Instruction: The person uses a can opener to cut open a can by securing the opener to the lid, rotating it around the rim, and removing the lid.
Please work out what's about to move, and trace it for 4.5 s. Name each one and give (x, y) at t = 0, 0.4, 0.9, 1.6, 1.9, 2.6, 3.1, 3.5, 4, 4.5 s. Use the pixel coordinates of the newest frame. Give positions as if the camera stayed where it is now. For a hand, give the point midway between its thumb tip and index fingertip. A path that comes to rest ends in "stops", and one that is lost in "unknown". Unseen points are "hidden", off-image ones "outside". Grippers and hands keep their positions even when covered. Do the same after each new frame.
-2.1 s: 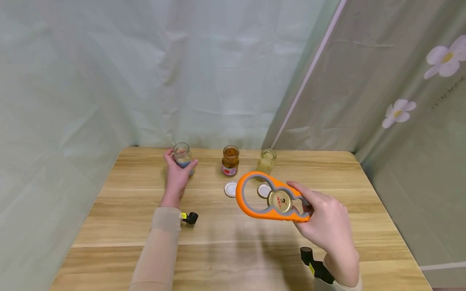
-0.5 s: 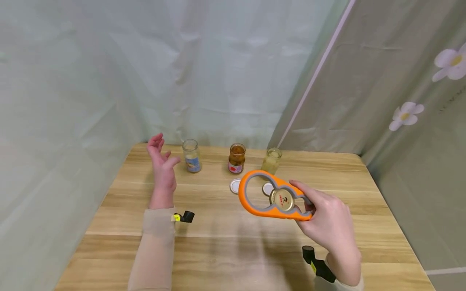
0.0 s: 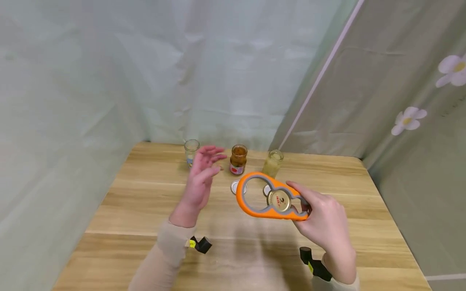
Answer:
orange and gray jar opener: (272, 197) (269, 199) (265, 202) (264, 208) (266, 209) (266, 205) (275, 199) (275, 199) (279, 199) (282, 198)
gold lid with white underside: (280, 200) (277, 202) (271, 204) (271, 209) (270, 210) (251, 200) (201, 179) (192, 183) stops
left hand: (210, 158) (251, 185) (262, 199) (261, 205) (261, 205) (248, 198) (199, 178) (187, 180) (186, 186) (190, 185)
right hand: (283, 197) (280, 198) (274, 201) (274, 204) (274, 205) (274, 202) (282, 197) (283, 198) (287, 199) (291, 198)

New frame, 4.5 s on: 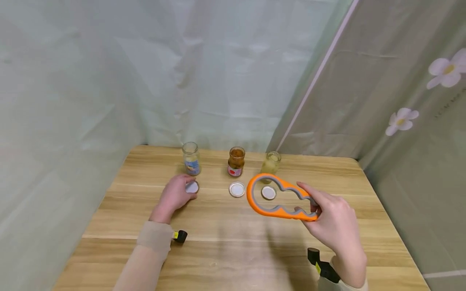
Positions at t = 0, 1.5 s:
orange and gray jar opener: (281, 198) (328, 190)
left hand: (188, 188) (161, 168)
right hand: (289, 198) (327, 207)

